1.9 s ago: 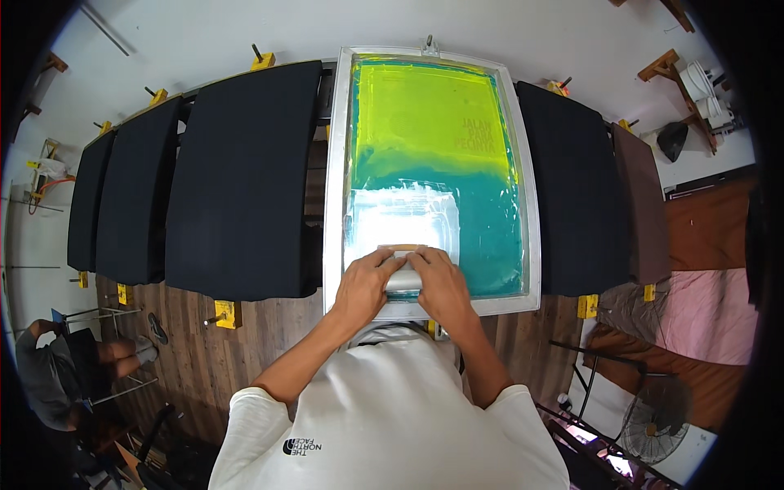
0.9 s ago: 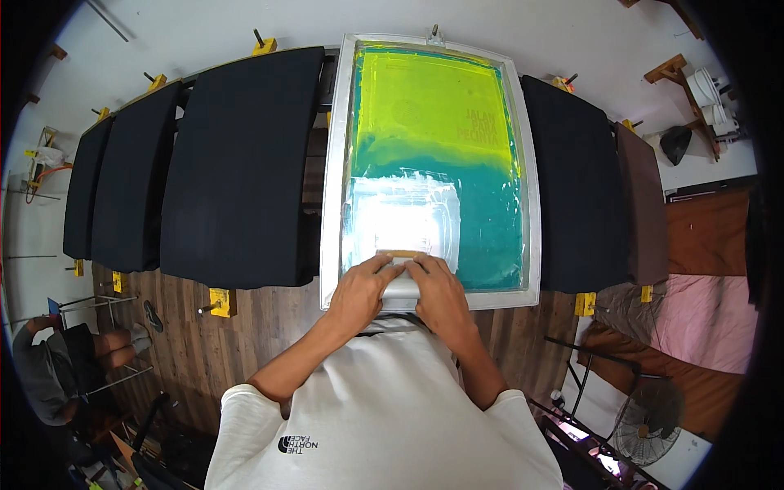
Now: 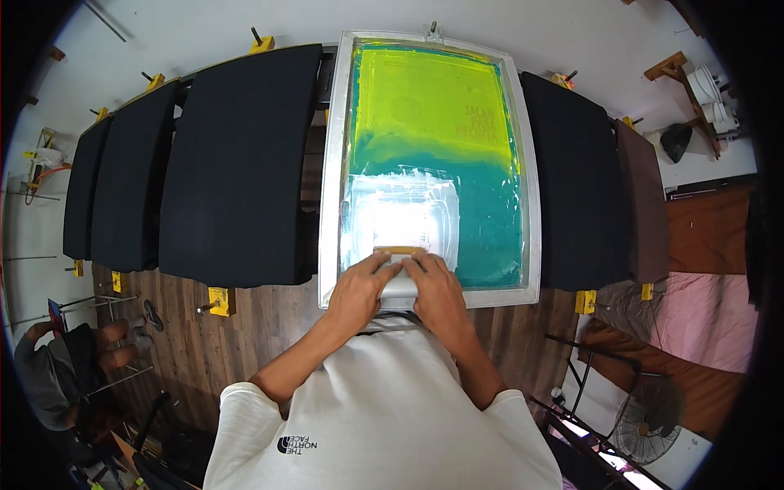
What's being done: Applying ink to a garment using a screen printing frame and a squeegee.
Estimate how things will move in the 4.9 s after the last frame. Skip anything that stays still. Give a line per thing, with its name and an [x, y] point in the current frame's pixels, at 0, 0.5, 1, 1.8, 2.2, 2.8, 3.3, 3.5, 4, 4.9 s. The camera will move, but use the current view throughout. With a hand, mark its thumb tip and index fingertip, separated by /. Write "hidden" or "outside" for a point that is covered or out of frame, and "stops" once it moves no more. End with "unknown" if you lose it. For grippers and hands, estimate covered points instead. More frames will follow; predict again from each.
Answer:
metal-handled squeegee: [399, 272] [399, 266] [400, 279] [400, 289] [403, 244] [401, 283] [402, 204] [399, 239] [401, 214] [403, 266]
left hand: [371, 291]/[399, 261] [373, 290]/[399, 258] [371, 300]/[400, 268] [374, 310]/[398, 279] [375, 255]/[402, 233] [376, 298]/[398, 271] [377, 215]/[394, 198] [374, 253]/[393, 228] [376, 224]/[394, 209] [378, 276]/[395, 253]
right hand: [423, 284]/[410, 259] [425, 283]/[410, 256] [427, 295]/[411, 266] [425, 300]/[410, 279] [429, 255]/[409, 232] [425, 296]/[411, 276] [423, 210]/[410, 197] [423, 250]/[408, 228] [422, 218]/[410, 208] [423, 273]/[412, 253]

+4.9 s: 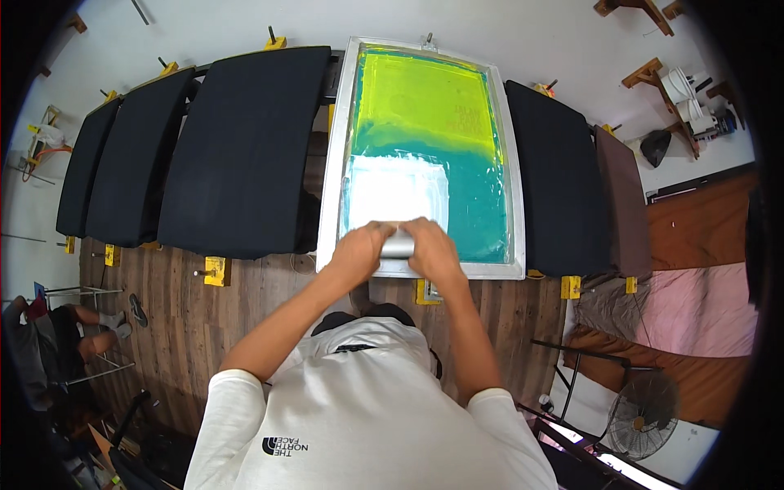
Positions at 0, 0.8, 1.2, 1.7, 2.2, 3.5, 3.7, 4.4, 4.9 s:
metal-handled squeegee: [397, 243] [395, 191] [395, 239] [401, 189] [402, 223] [400, 194] [397, 240] [393, 247] [395, 206]
left hand: [373, 251]/[390, 230] [369, 198]/[389, 184] [369, 246]/[387, 228] [379, 199]/[393, 188] [378, 231]/[394, 217] [379, 200]/[394, 190] [371, 257]/[393, 229] [365, 265]/[388, 236] [371, 207]/[390, 191]
right hand: [416, 249]/[406, 230] [413, 202]/[403, 186] [414, 245]/[405, 229] [420, 203]/[412, 190] [419, 228]/[409, 216] [420, 203]/[410, 189] [416, 255]/[408, 227] [413, 258]/[402, 239] [417, 210]/[404, 191]

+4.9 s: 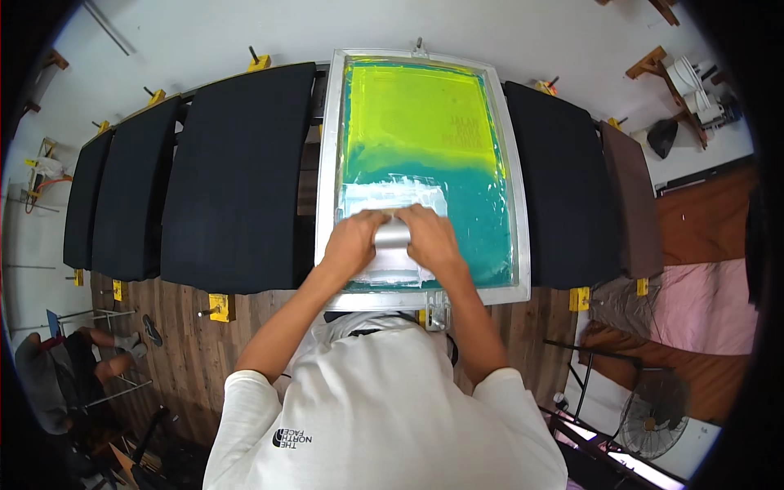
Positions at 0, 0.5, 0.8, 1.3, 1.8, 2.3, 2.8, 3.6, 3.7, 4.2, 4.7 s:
metal-handled squeegee: [392, 234] [396, 256] [391, 239] [394, 249] [393, 293] [392, 235] [397, 286] [390, 235] [391, 242] stops
left hand: [367, 238]/[385, 220] [370, 267]/[390, 245] [367, 247]/[384, 227] [369, 257]/[389, 237] [368, 306]/[389, 277] [370, 240]/[389, 220] [369, 296]/[392, 268] [364, 251]/[386, 222] [363, 253]/[386, 225] [362, 257]/[386, 227] [364, 260]/[390, 231]
right hand: [415, 236]/[401, 217] [422, 264]/[405, 244] [416, 245]/[400, 223] [415, 247]/[401, 235] [420, 304]/[403, 276] [417, 239]/[399, 218] [419, 288]/[402, 268] [413, 247]/[398, 224] [416, 251]/[398, 226] [415, 254]/[397, 229] [415, 255]/[399, 234]

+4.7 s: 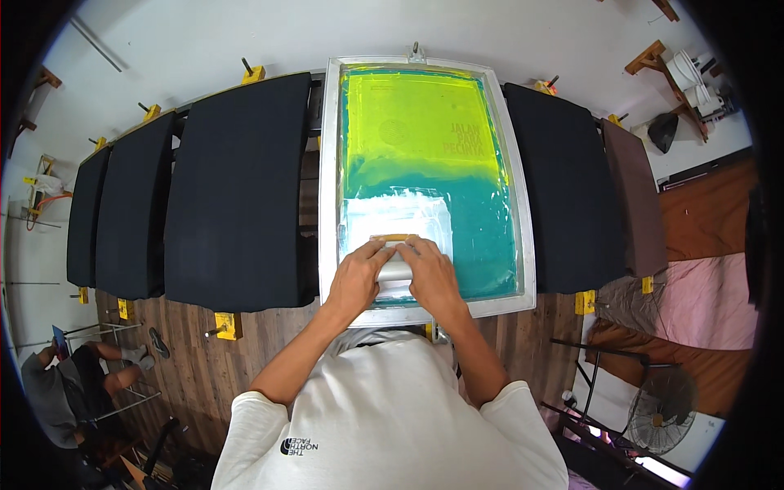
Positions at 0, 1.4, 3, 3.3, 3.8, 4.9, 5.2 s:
metal-handled squeegee: [394, 260] [397, 275] [398, 297] [399, 305] [402, 313] [400, 280] [405, 306]
left hand: [369, 275]/[394, 244] [372, 288]/[394, 261] [371, 317]/[397, 283] [371, 319]/[396, 287] [375, 327]/[398, 297] [374, 295]/[394, 269] [378, 317]/[397, 294]
right hand: [419, 267]/[403, 247] [424, 285]/[404, 263] [421, 303]/[407, 284] [426, 318]/[408, 293] [425, 321]/[412, 300] [424, 294]/[408, 268] [425, 310]/[412, 294]

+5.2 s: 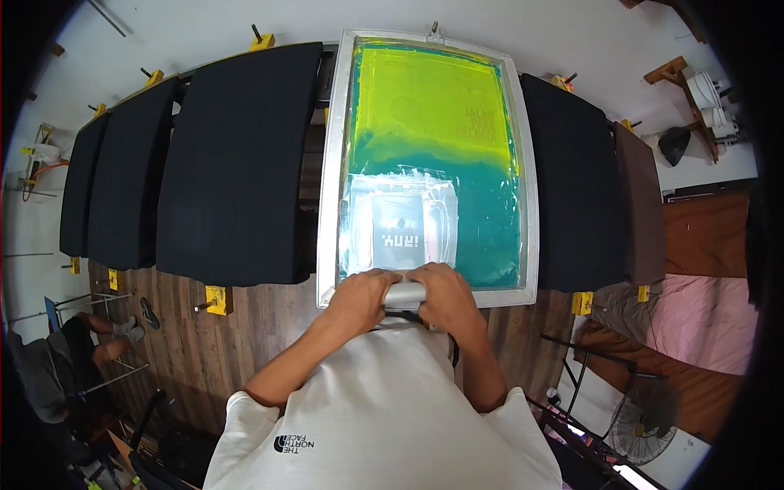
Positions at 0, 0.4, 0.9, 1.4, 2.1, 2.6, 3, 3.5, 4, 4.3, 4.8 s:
metal-handled squeegee: [404, 290] [406, 225] [406, 267] [401, 265] [402, 239] [400, 247] [397, 229] [394, 242] [394, 246] [398, 245] [396, 257]
left hand: [376, 299]/[397, 277] [379, 234]/[400, 212] [375, 280]/[395, 256] [372, 283]/[393, 253] [373, 255]/[394, 226] [373, 260]/[396, 231] [368, 243]/[396, 213] [367, 259]/[392, 231] [365, 264]/[393, 231] [368, 265]/[394, 234] [368, 271]/[394, 242]
right hand: [425, 295]/[413, 278] [431, 232]/[416, 214] [427, 276]/[412, 256] [426, 281]/[414, 252] [424, 251]/[412, 228] [428, 262]/[411, 234] [418, 245]/[404, 223] [415, 250]/[402, 236] [419, 260]/[402, 239] [421, 260]/[405, 237] [419, 267]/[403, 247]

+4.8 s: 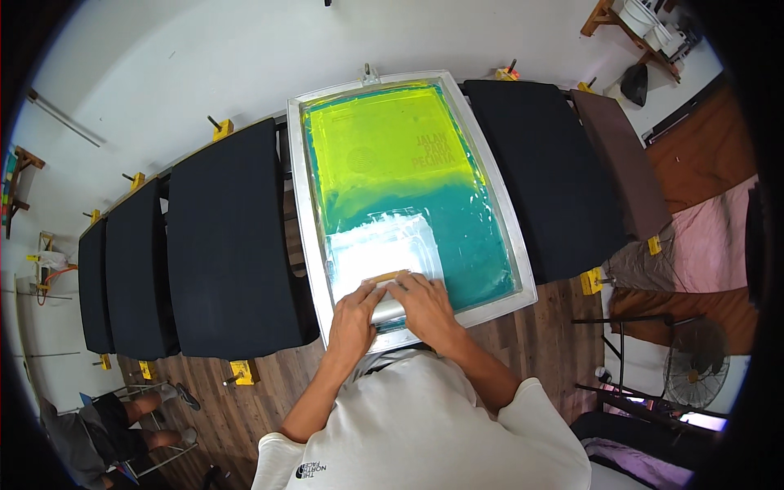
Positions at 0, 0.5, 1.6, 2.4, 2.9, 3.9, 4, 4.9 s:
metal-handled squeegee: [388, 299] [393, 310] [402, 328] [377, 249] [392, 284] [393, 286] [397, 307] [400, 309]
left hand: [367, 318]/[382, 286] [368, 331]/[387, 298] [377, 352]/[397, 316] [355, 263]/[371, 240] [369, 298]/[382, 274] [374, 308]/[385, 277] [377, 329]/[389, 297] [378, 326]/[388, 304]
right hand: [412, 302]/[393, 288] [413, 312]/[400, 300] [423, 327]/[410, 317] [403, 249]/[385, 238] [414, 287]/[399, 270] [421, 294]/[401, 275] [425, 316]/[405, 295] [423, 315]/[406, 297]

